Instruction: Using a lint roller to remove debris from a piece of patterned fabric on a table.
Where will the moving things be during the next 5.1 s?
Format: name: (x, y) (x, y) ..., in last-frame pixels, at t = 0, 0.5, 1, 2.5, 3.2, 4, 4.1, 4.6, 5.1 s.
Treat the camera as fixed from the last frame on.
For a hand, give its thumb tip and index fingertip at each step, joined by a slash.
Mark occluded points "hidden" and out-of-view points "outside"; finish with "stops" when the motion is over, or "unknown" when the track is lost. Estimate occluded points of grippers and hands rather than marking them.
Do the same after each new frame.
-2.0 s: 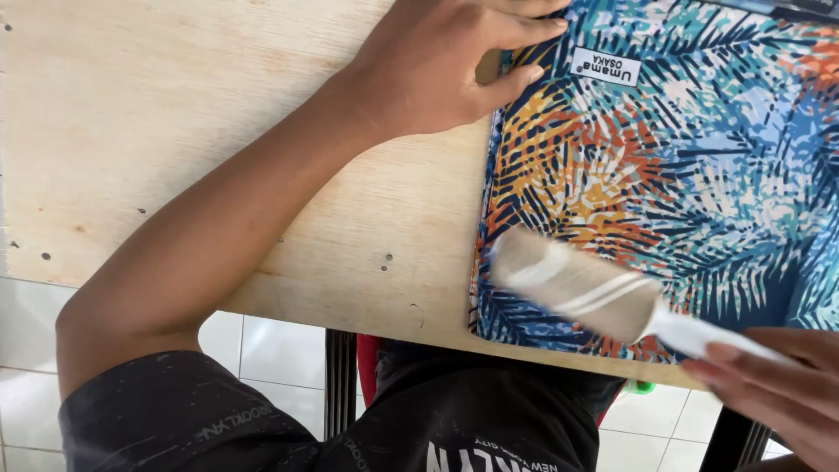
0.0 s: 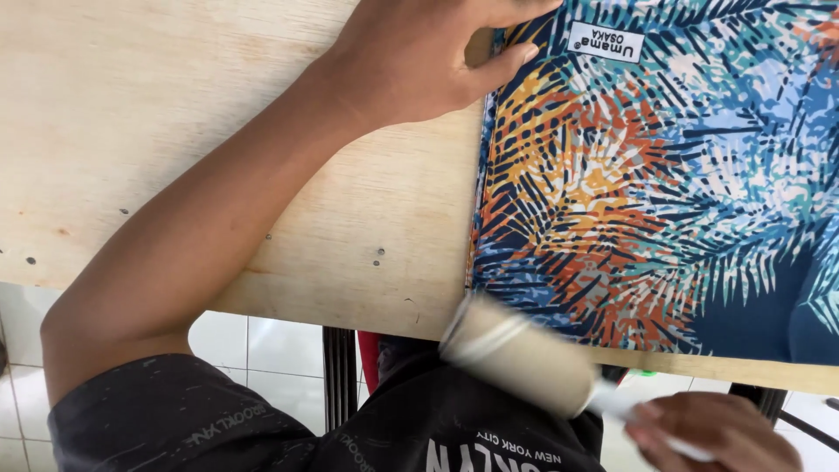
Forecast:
lint roller with white handle: (548, 370) (547, 394) (583, 340) (767, 352) (743, 338) (718, 329) (696, 334) (676, 354) (684, 388)
right hand: (640, 418)/(655, 401) (636, 437)/(646, 417) (641, 415)/(658, 405) outside/(821, 436) (822, 433)/(802, 416) (764, 418)/(768, 409) (746, 412)/(755, 407) (759, 416)/(766, 416) (789, 434)/(783, 431)

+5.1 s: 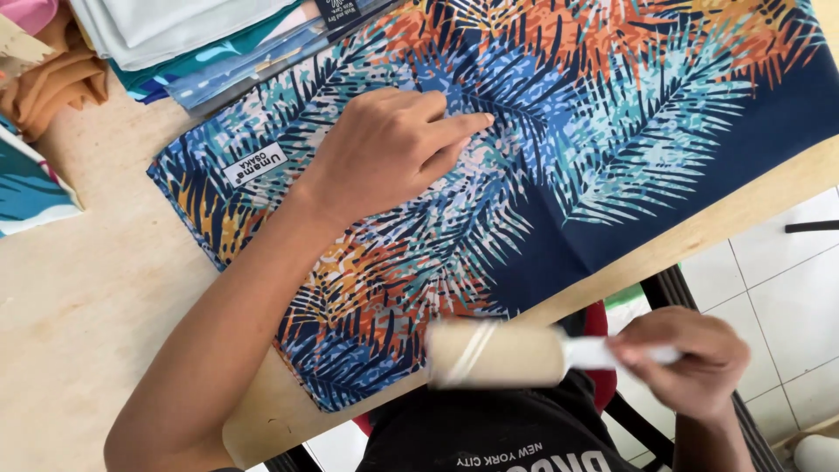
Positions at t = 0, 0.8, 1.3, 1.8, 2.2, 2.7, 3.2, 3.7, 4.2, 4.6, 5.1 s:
lint roller with white handle: (527, 354) (593, 202) (594, 241) (686, 195) outside outside outside (795, 63) (817, 54) (838, 179) (778, 135)
left hand: (461, 132)/(485, 119) (543, 88)/(566, 58) (545, 73)/(572, 50) (556, 85)/(574, 22) (559, 86)/(582, 15) (547, 75)/(572, 21) outside outside outside outside unknown
right hand: (620, 345)/(622, 342) (684, 224)/(692, 220) (676, 288)/(679, 290) (780, 241)/(763, 258) outside outside outside outside outside outside outside

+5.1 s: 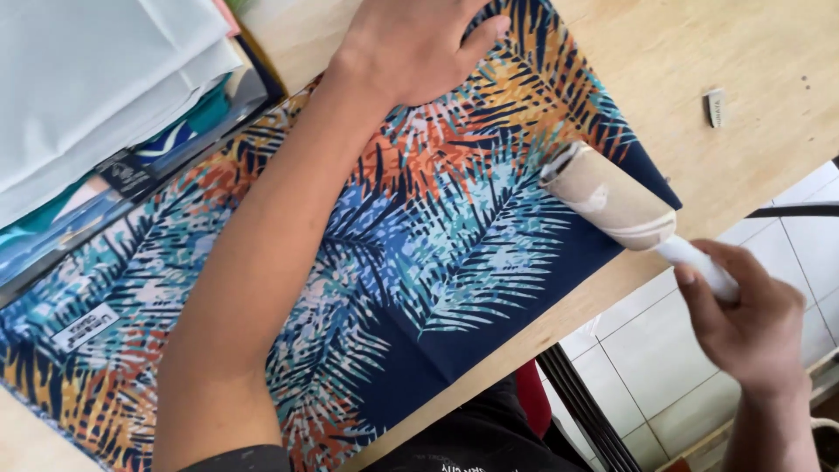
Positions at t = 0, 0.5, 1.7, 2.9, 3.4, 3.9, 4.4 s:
lint roller with white handle: (627, 210) (636, 185) (469, 105) (451, 91) (451, 85) (110, 184) (163, 220)
right hand: (683, 271)/(696, 250) (672, 260)/(683, 255) (545, 81)/(560, 123) (555, 91)/(578, 167) (555, 87)/(574, 139) (220, 288)/(237, 274) (251, 360)/(249, 330)

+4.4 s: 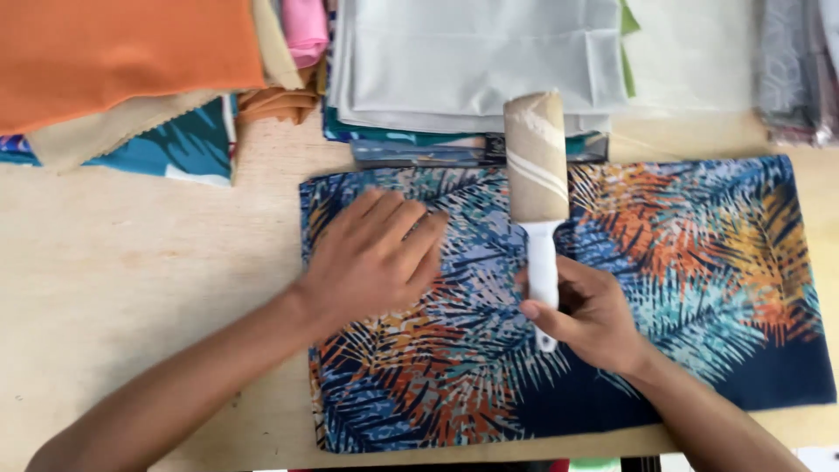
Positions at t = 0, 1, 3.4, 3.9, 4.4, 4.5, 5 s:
lint roller with white handle: (537, 186) (369, 213) (354, 448) (379, 445) outside (424, 469) (661, 410)
left hand: (443, 235)/(446, 217) (365, 282)/(331, 277) outside outside outside outside (488, 387)/(509, 384)
right hand: (523, 307)/(518, 287) (671, 163)/(675, 172) unknown

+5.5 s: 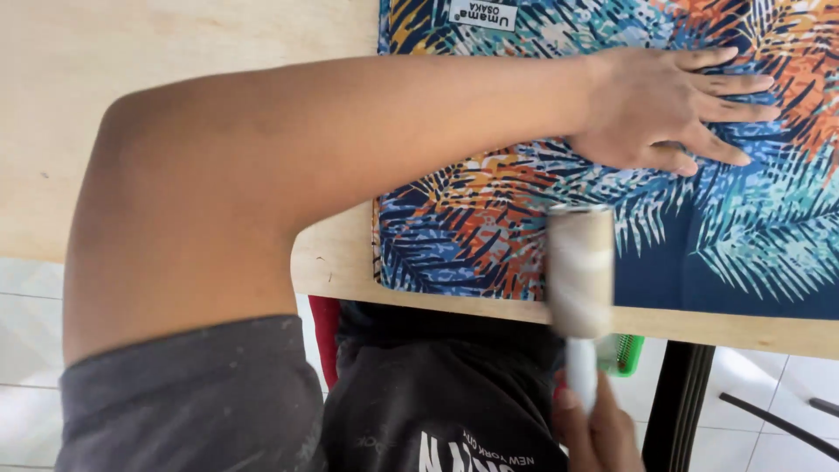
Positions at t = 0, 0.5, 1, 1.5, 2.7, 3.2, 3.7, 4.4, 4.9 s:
lint roller with white handle: (581, 296) (552, 280) (518, 312) (488, 312) (752, 275) (642, 355) (711, 281) (701, 280) (650, 340)
left hand: (694, 171)/(748, 161) (693, 171)/(747, 160) (691, 173)/(745, 164) (685, 173)/(737, 165) (747, 146)/outside (703, 99)/(762, 62) unknown
right hand: (568, 392)/(554, 380) (534, 379)/(534, 396) (526, 399)/(517, 378) (507, 401)/(508, 390) (789, 352)/(790, 326) (785, 348)/(733, 355) (835, 302)/(780, 329) (834, 292)/(780, 310) (802, 291)/(761, 322)

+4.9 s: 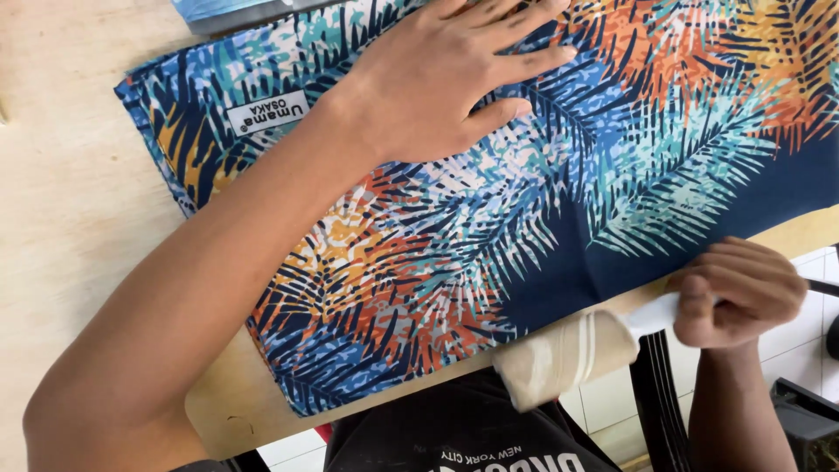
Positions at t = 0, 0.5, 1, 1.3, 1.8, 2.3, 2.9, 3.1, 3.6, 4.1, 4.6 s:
lint roller with white handle: (590, 346) (631, 295) (602, 234) (711, 211) (826, 190) (700, 211) outside outside (815, 10) outside (810, 174)
left hand: (528, 109)/(569, 57) (539, 106)/(596, 42) (573, 255)/(565, 137) (579, 261)/(565, 136) (588, 279)/(577, 137) (585, 279)/(578, 136) (601, 284)/(593, 133) (729, 150)/(774, 65) outside outside outside
right hand: (700, 260)/(681, 286) (761, 264)/(710, 305) (648, 301)/(668, 305) (710, 298)/(721, 317) (814, 275)/(811, 319) (752, 274)/(772, 297) outside outside outside outside outside

